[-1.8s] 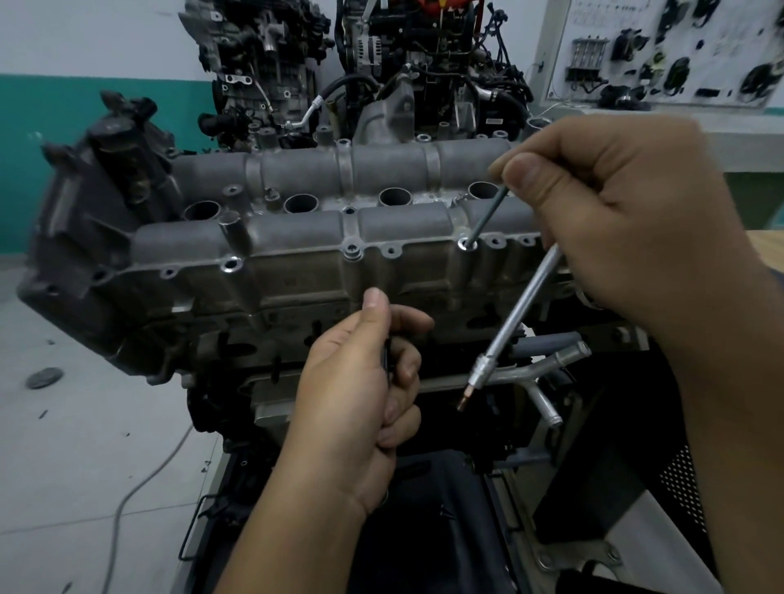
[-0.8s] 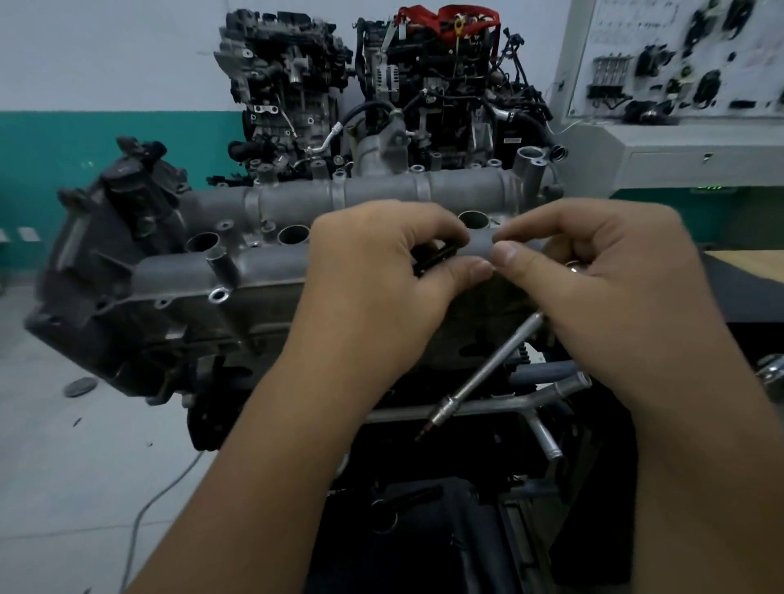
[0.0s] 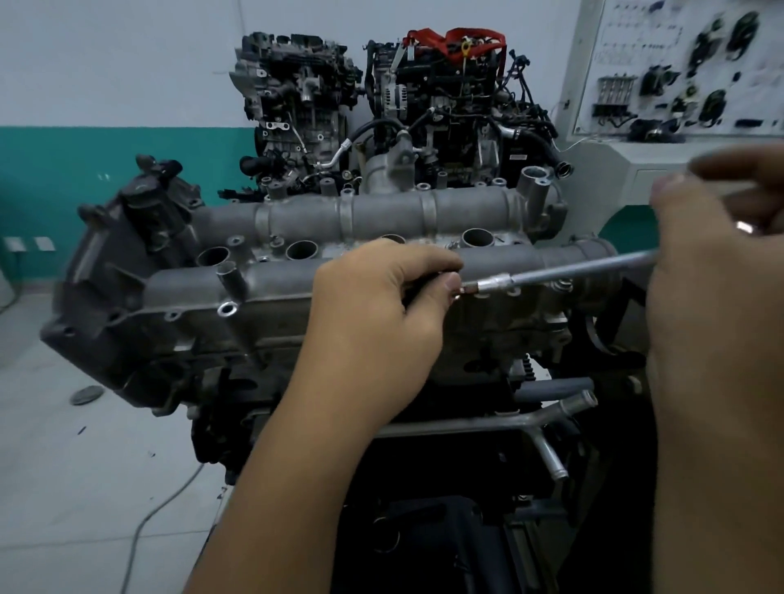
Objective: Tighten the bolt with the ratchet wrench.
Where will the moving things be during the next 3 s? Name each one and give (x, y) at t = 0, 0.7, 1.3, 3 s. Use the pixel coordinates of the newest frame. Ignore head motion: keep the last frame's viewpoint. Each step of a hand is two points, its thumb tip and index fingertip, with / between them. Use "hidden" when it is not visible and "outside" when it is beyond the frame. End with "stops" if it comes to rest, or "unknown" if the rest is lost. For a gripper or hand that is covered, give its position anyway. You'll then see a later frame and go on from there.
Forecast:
red-handled ratchet wrench with extension: (558, 283) (584, 223) (688, 100) (527, 56)
bunch of dark bolts: (416, 289) (425, 270) (441, 263) (421, 227)
left hand: (450, 280)/(465, 259) (462, 261)/(469, 260) (475, 263)/(468, 264) (478, 205)/(483, 211)

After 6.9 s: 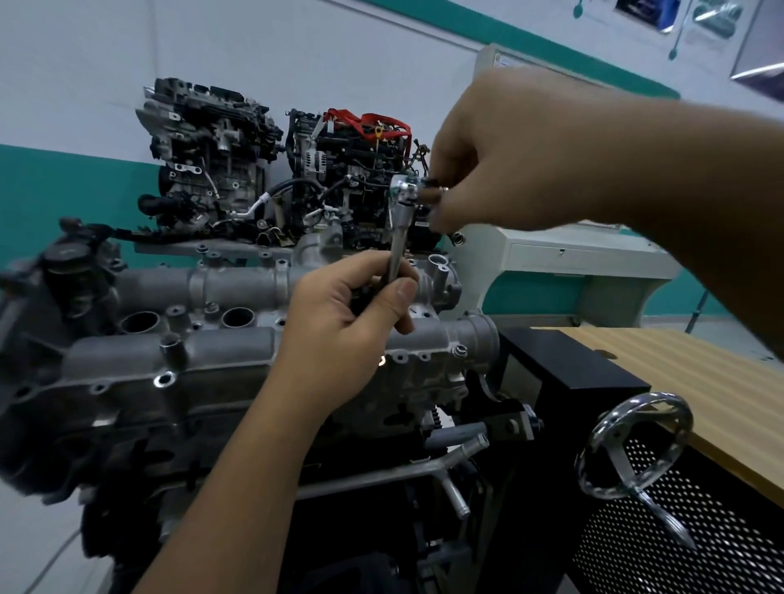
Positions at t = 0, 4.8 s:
right hand: (413, 223)/(425, 219) (422, 191)/(415, 196)

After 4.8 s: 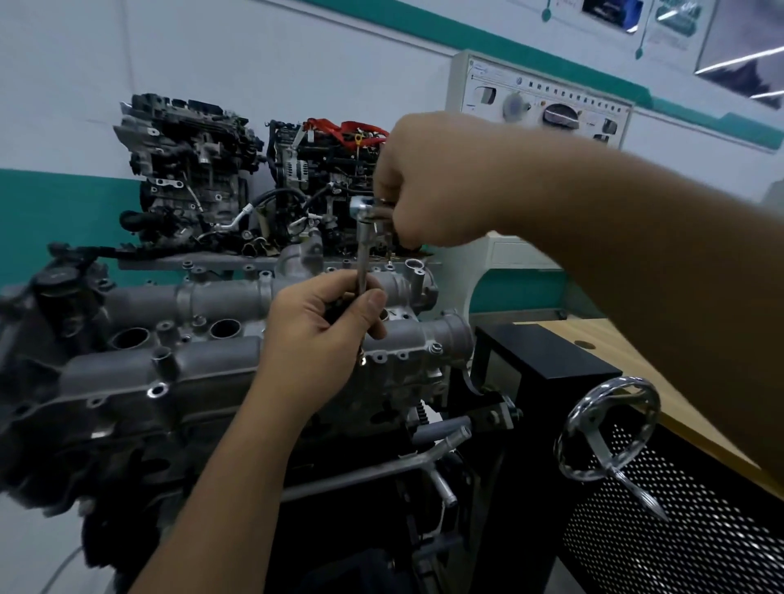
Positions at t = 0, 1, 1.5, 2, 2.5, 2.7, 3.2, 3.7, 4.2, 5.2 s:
red-handled ratchet wrench with extension: (371, 212) (380, 206) (365, 207) (375, 209) (377, 211) (370, 210) (425, 229) (425, 216) (417, 209) (425, 215)
bunch of dark bolts: (337, 309) (347, 318) (343, 325) (336, 315) (339, 318) (337, 319) (342, 324) (335, 321) (333, 320) (323, 279)
left hand: (375, 291)/(386, 294) (382, 321)/(371, 317) (381, 335)/(373, 318) (376, 307)/(376, 315) (377, 306)/(377, 327) (375, 306)/(377, 324) (370, 313)/(374, 328) (360, 316)/(371, 325) (367, 310)/(368, 325) (376, 287)/(370, 282)
right hand: (386, 205)/(381, 210) (388, 222)/(414, 225) (344, 229)/(370, 232) (387, 232)/(399, 231) (375, 241)/(387, 239) (377, 234)/(389, 215) (394, 185)/(355, 196) (399, 195)/(366, 189) (376, 193)/(357, 194) (384, 208)/(371, 202)

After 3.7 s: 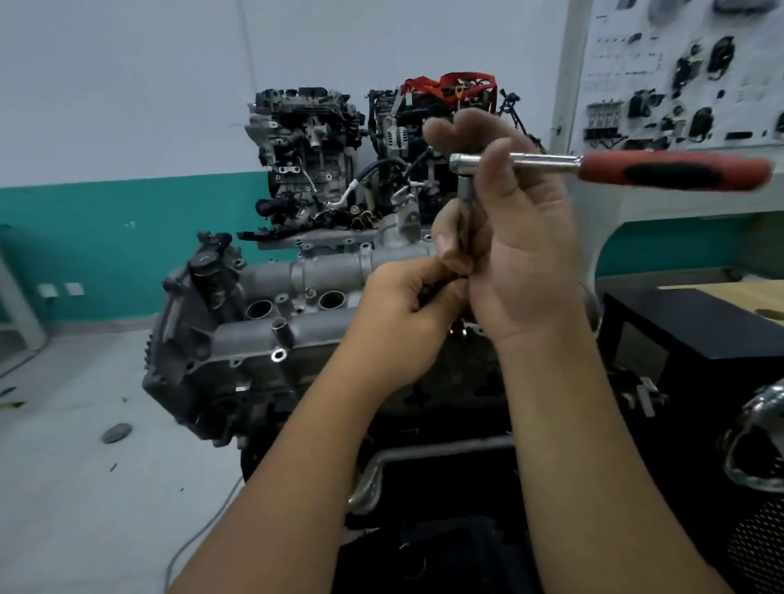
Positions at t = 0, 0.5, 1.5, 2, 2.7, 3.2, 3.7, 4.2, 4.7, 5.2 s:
red-handled ratchet wrench with extension: (533, 163) (522, 156) (533, 161) (516, 158) (502, 162) (503, 157) (512, 179) (494, 160) (505, 162) (500, 182)
bunch of dark bolts: (431, 291) (429, 291) (416, 248) (428, 241) (432, 248) (433, 248) (436, 257) (434, 259) (430, 259) (420, 262)
left hand: (458, 285)/(471, 295) (465, 279)/(467, 295) (474, 253)/(467, 248) (471, 227)/(471, 241) (462, 224)/(484, 217) (464, 219)/(486, 238) (470, 234)/(492, 241) (468, 242)/(494, 249) (468, 253)/(485, 242) (463, 245)/(468, 255)
right hand: (498, 140)/(458, 139) (470, 142)/(448, 147) (481, 160)/(465, 155) (481, 148)/(441, 144) (519, 138)/(431, 156) (448, 156)/(428, 147) (448, 156)/(437, 139) (506, 128)/(441, 159) (506, 140)/(468, 149) (432, 182)/(421, 157)

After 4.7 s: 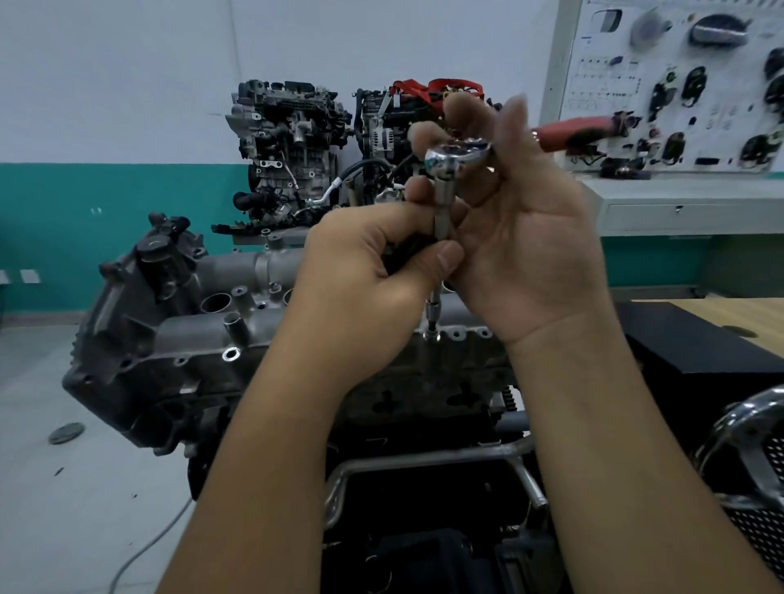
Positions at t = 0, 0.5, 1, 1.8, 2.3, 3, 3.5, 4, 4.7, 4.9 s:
red-handled ratchet wrench with extension: (488, 148) (482, 169) hidden hidden hidden (497, 158) (480, 138) (520, 169) (560, 160) (578, 160)
bunch of dark bolts: (403, 252) (393, 255) hidden hidden hidden (406, 272) (405, 267) (405, 275) (419, 314) (420, 315)
left hand: (445, 248)/(463, 236) (440, 239)/(445, 251) unknown
right hand: (489, 123)/(448, 130) (406, 163)/(395, 133) unknown

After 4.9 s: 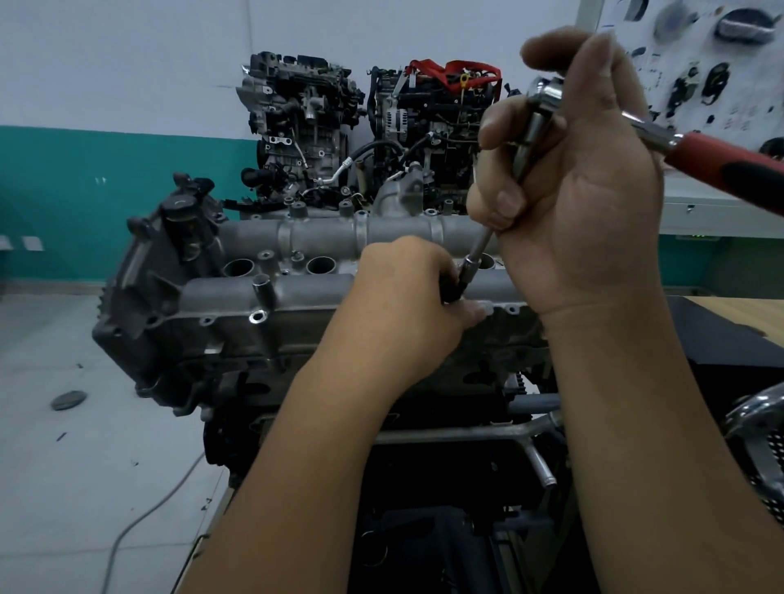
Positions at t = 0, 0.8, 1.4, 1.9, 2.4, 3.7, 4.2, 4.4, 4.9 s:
red-handled ratchet wrench with extension: (637, 127) (645, 151) (546, 114) (501, 112) (542, 118) (569, 124) (562, 126) (569, 126) (541, 119)
bunch of dark bolts: (450, 288) (452, 288) (452, 286) (446, 279) (442, 278) (448, 276) stops
left hand: (486, 301)/(456, 305) (475, 296)/(465, 301) (479, 292)/(447, 313) (453, 285)/(459, 302) (460, 276)/(454, 303) (480, 257)/(473, 279) (462, 261)/(462, 289) (471, 260)/(473, 272) (480, 260)/(474, 288)
right hand: (572, 62)/(514, 75) (552, 76)/(502, 99) (568, 86)/(492, 151) (517, 95)/(450, 133) (472, 121)/(484, 114) (520, 95)/(493, 83) (527, 95)/(471, 90) (502, 108)/(490, 98) (548, 93)/(484, 99)

